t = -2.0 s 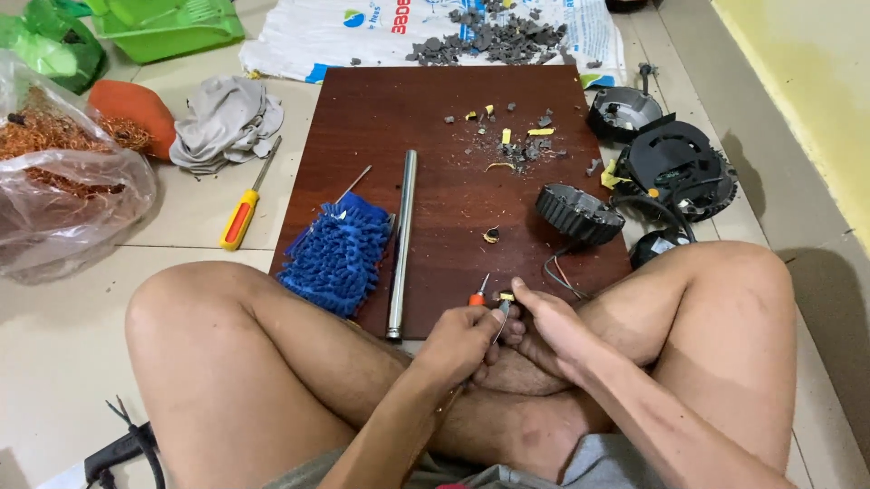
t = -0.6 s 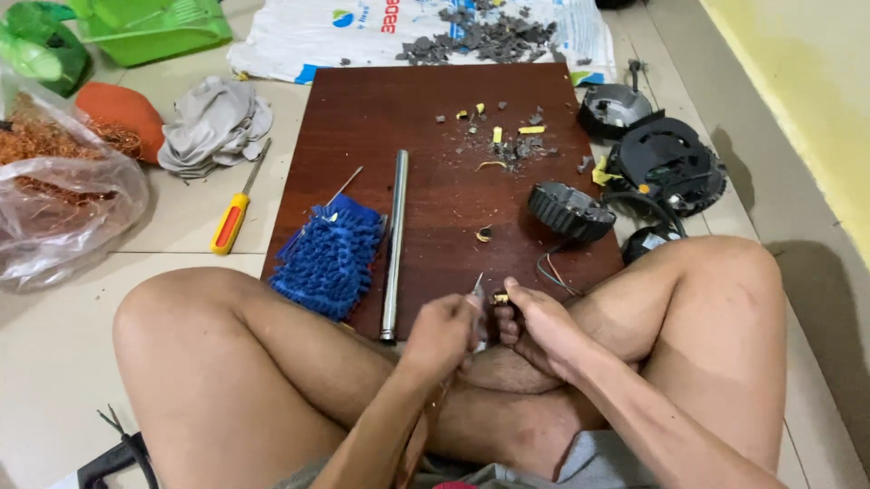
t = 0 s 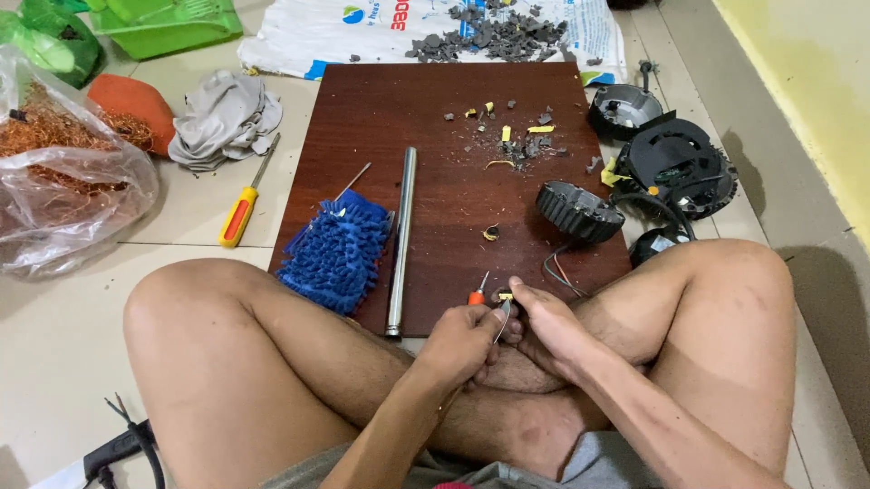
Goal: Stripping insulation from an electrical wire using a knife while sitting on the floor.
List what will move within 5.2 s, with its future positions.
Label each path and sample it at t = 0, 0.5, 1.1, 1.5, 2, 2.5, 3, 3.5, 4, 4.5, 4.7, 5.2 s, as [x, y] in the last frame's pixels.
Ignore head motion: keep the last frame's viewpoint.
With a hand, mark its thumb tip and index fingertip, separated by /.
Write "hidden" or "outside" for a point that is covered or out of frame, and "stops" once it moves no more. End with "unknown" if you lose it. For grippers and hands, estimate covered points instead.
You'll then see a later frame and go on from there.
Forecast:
knife with wooden handle: [496, 334] [496, 334] [500, 326] [498, 324] [481, 331] [493, 334] [484, 317] [477, 309] stops
small yellow-taped wire coil: [504, 296] [506, 295] [504, 294] [502, 293] [505, 298] [503, 296] [496, 303] [494, 304] [492, 308] [488, 309] stops
left hand: [497, 318]/[503, 333] [497, 318]/[504, 332] [495, 315]/[499, 326] [495, 315]/[499, 329] [484, 305]/[492, 321] [494, 315]/[499, 328] [483, 305]/[489, 317] [498, 318]/[488, 302] [491, 319]/[484, 307] [488, 322]/[483, 310] [488, 322]/[485, 308] [478, 321]/[480, 310]
right hand: [513, 274]/[507, 297] [514, 275]/[509, 296] [512, 276]/[508, 298] [509, 275]/[504, 296] [514, 276]/[507, 301] [514, 276]/[510, 301] [497, 282]/[495, 309] [501, 284]/[500, 299] [494, 304]/[499, 312] [490, 301]/[496, 315] [491, 306]/[498, 317] [498, 316]/[500, 329]

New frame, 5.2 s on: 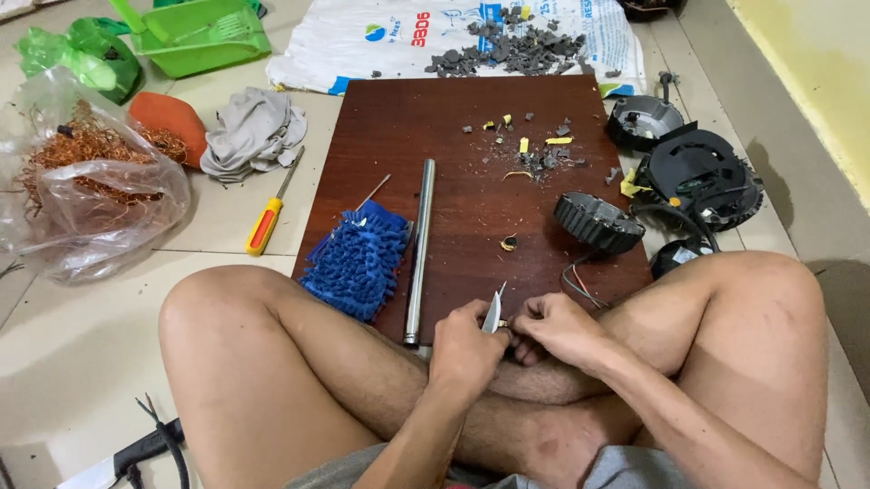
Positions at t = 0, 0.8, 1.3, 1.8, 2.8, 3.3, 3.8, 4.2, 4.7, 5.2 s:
knife with wooden handle: [491, 318] [465, 396] [470, 389] [468, 394] [464, 399] [462, 408] [463, 417] [468, 392] stops
small yellow-taped wire coil: [504, 323] [501, 307] [515, 296] [516, 299] [517, 306] [510, 307] [508, 315] stops
left hand: [494, 329]/[496, 318] [510, 317]/[497, 316] [494, 306]/[508, 321] [508, 318]/[514, 349] [496, 307]/[504, 326] [508, 320]/[504, 314] [502, 326]/[501, 327] [497, 310]/[496, 325] stops
right hand: [514, 324]/[516, 337] [509, 311]/[504, 300] [520, 305]/[517, 284] [519, 306]/[511, 283] [523, 311]/[515, 293] [518, 304]/[511, 292] [509, 313]/[506, 308] [519, 311]/[507, 310] [510, 315]/[504, 306] [514, 314]/[513, 306]

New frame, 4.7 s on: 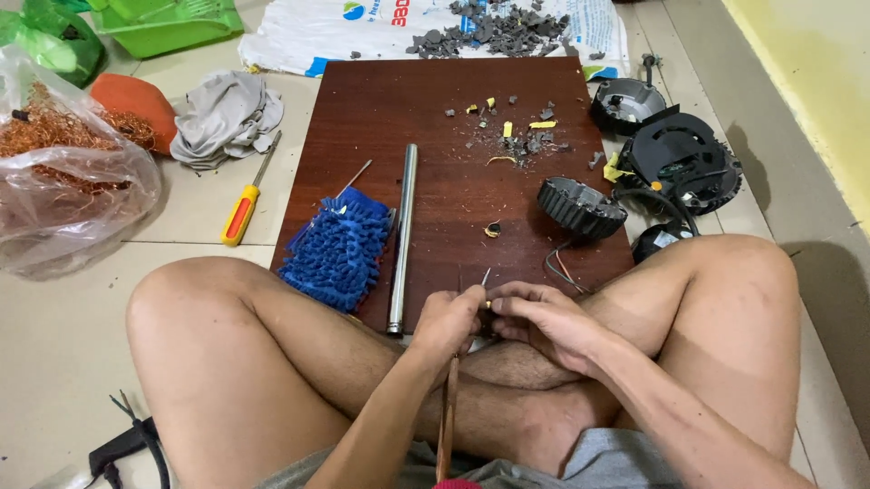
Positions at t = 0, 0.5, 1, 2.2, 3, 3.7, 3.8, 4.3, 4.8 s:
knife with wooden handle: [451, 380] [456, 380] [452, 371] [445, 337] [458, 379] stops
small yellow-taped wire coil: [488, 304] [489, 304] [501, 298] [505, 288] [497, 286] stops
left hand: [484, 300]/[481, 314] [480, 302]/[480, 316] [473, 293]/[474, 313] [469, 256]/[468, 271] [485, 301]/[495, 316] [492, 304]/[498, 318] [490, 305]/[497, 319] [486, 299]/[493, 317] [490, 306]/[497, 318]
right hand: [493, 304]/[487, 295] [498, 303]/[496, 295] [513, 296]/[505, 284] [517, 290]/[510, 273] [504, 288]/[501, 273] [501, 295]/[499, 276] stops

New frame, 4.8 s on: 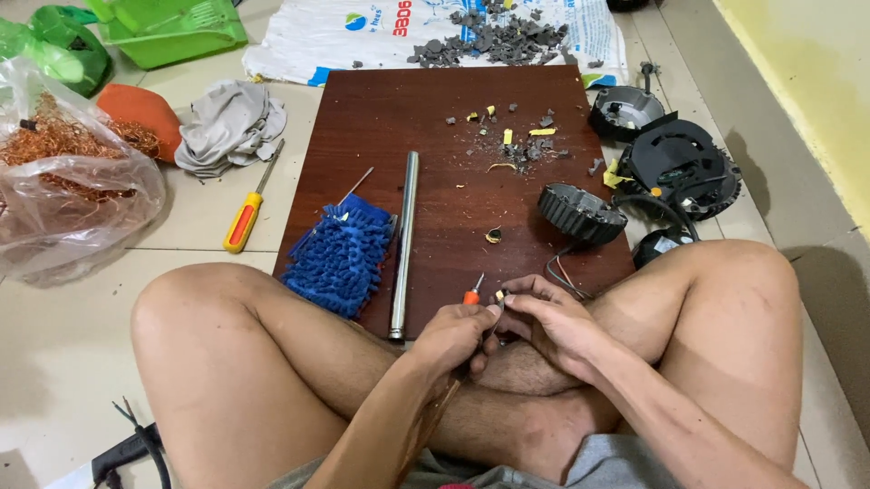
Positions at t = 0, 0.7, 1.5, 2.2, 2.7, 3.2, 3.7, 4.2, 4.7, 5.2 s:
left hand: [492, 311]/[498, 323] [494, 311]/[497, 325] [493, 310]/[497, 326] [494, 309]/[497, 327] [493, 312]/[497, 325] [493, 310]/[500, 328] [483, 299]/[495, 308] [473, 298]/[492, 314] [489, 306]/[500, 331] [490, 309]/[499, 334]
right hand: [501, 300]/[501, 284] [502, 300]/[505, 285] [505, 301]/[506, 285] [505, 300]/[505, 286] [506, 299]/[508, 285] [507, 298]/[506, 284] [510, 274]/[514, 286] [512, 291]/[512, 273] stops

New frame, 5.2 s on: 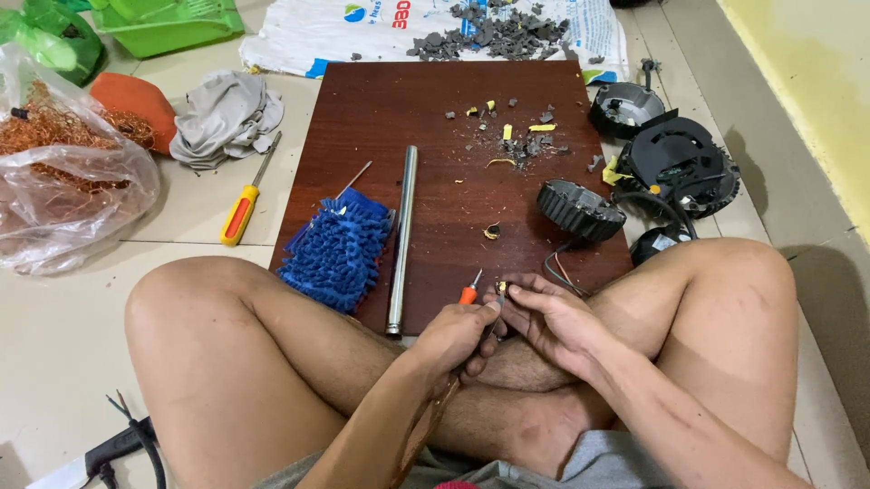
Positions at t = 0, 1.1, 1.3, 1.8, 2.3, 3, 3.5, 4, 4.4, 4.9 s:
left hand: [490, 306]/[499, 332] [491, 305]/[497, 330] [490, 305]/[498, 332] [488, 299]/[500, 323] [483, 294]/[493, 318] [493, 303]/[501, 326] [493, 302]/[499, 324] [478, 292]/[489, 314] [493, 304]/[498, 326] [491, 302]/[501, 326]

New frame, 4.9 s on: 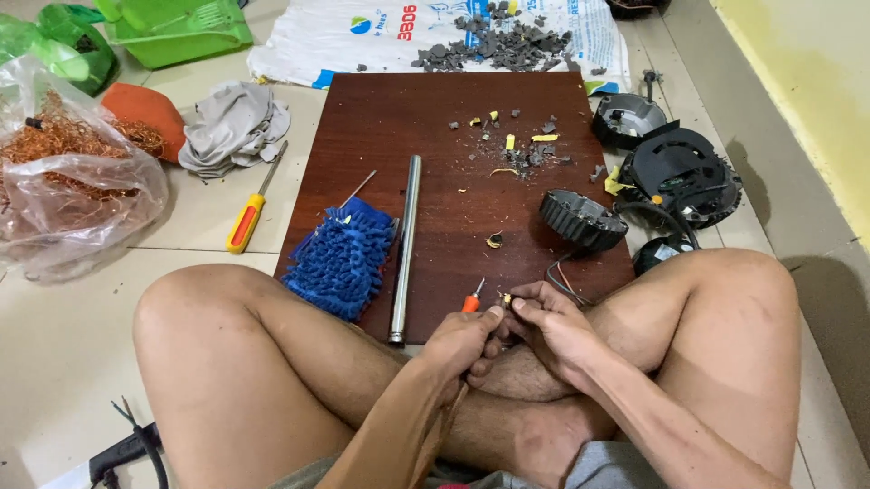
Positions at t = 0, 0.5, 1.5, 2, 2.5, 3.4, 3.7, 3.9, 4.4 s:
knife with wooden handle: [462, 388] [464, 390] [465, 389] [495, 279] [501, 271] [519, 268] [463, 318] hidden hidden
small yellow-taped wire coil: [506, 299] [506, 299] [504, 302] [510, 297] [517, 294] [530, 277] [532, 279] [526, 280] [525, 286]
left hand: [494, 309]/[504, 333] [499, 312]/[507, 336] [492, 305]/[504, 329] [488, 297]/[489, 301] [501, 299]/[491, 298] [514, 280]/[510, 291] [518, 288]/[514, 263] [517, 293]/[524, 277] [516, 294]/[523, 280]
right hand: [512, 302]/[512, 290] [512, 301]/[508, 290] [513, 303]/[512, 292] [519, 290]/[514, 289] [523, 290]/[519, 291] [543, 276]/[535, 268] [539, 277]/[533, 273] [538, 279]/[533, 276] [536, 276]/[534, 280]

